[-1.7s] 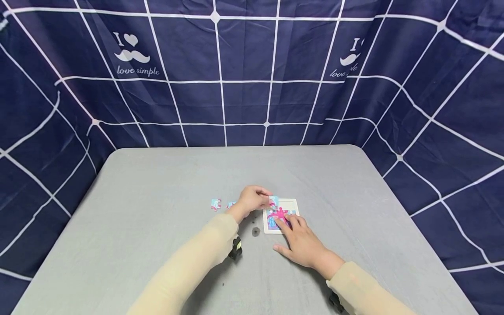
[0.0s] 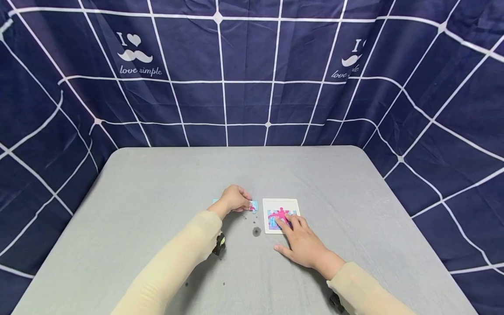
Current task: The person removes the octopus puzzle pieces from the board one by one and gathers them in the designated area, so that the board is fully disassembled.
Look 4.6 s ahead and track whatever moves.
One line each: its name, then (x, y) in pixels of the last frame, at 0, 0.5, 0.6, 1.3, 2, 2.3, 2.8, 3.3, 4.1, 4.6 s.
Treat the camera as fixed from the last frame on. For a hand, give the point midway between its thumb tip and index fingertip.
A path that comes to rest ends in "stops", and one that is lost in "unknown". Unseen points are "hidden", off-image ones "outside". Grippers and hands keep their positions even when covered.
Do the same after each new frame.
left hand: (258, 204) (258, 201) (259, 202) (267, 203) (278, 207) (278, 209) stops

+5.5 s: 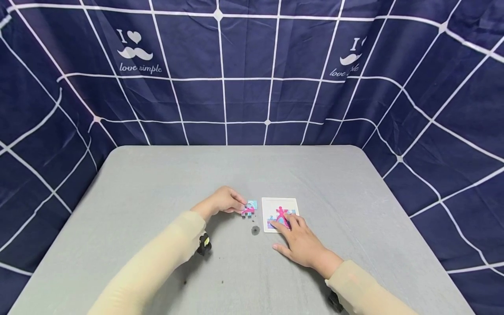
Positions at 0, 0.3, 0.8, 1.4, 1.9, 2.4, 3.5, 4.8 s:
blue edge puzzle piece with pink stripe: (248, 211) (240, 210) (226, 215) (217, 219) stops
left hand: (252, 208) (243, 206) (230, 212) (220, 216) (220, 219) (217, 217) (236, 212) (260, 213)

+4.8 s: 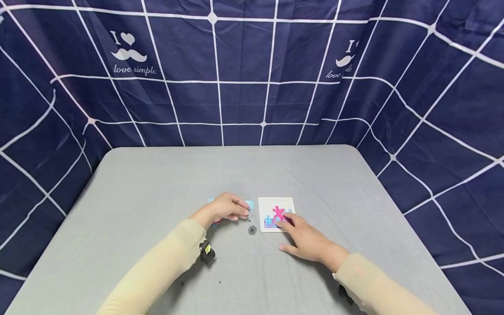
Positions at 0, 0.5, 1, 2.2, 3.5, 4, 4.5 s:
pink octopus body puzzle piece: (278, 213) (278, 213) (278, 213) (278, 213) (280, 212) (278, 210) (261, 204)
left hand: (256, 213) (263, 211) (271, 208) (280, 207) (284, 210) (282, 208) (266, 201)

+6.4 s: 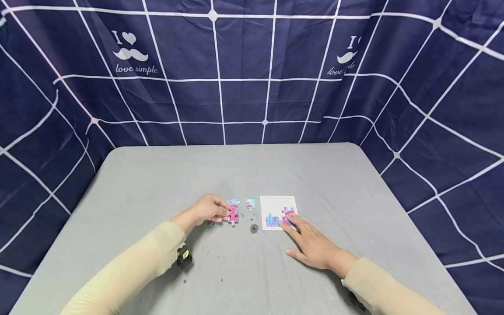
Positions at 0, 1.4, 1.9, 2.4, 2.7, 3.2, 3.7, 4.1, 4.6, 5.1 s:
left hand: (237, 214) (238, 214) (245, 213) (256, 210) (265, 207) (274, 204) (282, 205) (286, 206) (289, 209) (292, 210)

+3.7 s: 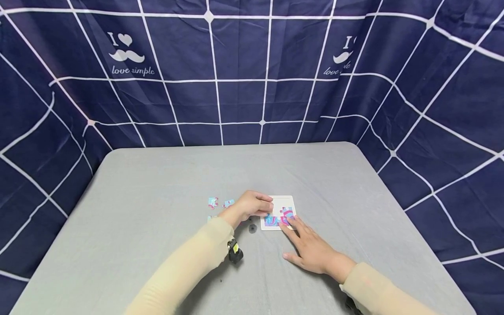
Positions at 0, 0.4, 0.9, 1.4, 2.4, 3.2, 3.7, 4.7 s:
blue edge puzzle piece with pink tentacles: (287, 212) (287, 212) (287, 212) (288, 211) (288, 210) (281, 210) (271, 210) (251, 216)
left hand: (280, 205) (284, 206) (288, 208) (290, 210) (292, 212) (284, 209) (274, 210) (253, 217)

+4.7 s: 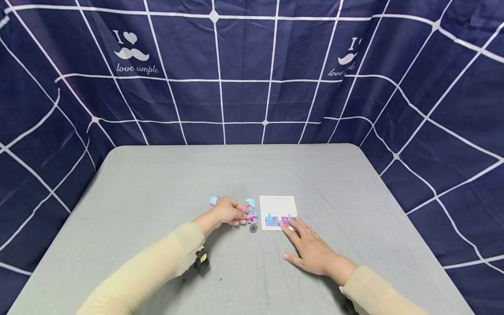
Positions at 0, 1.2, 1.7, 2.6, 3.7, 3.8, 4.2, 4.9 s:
left hand: (254, 217) (259, 218) (271, 217) (276, 215) (277, 217) (276, 218) (277, 219) (267, 215)

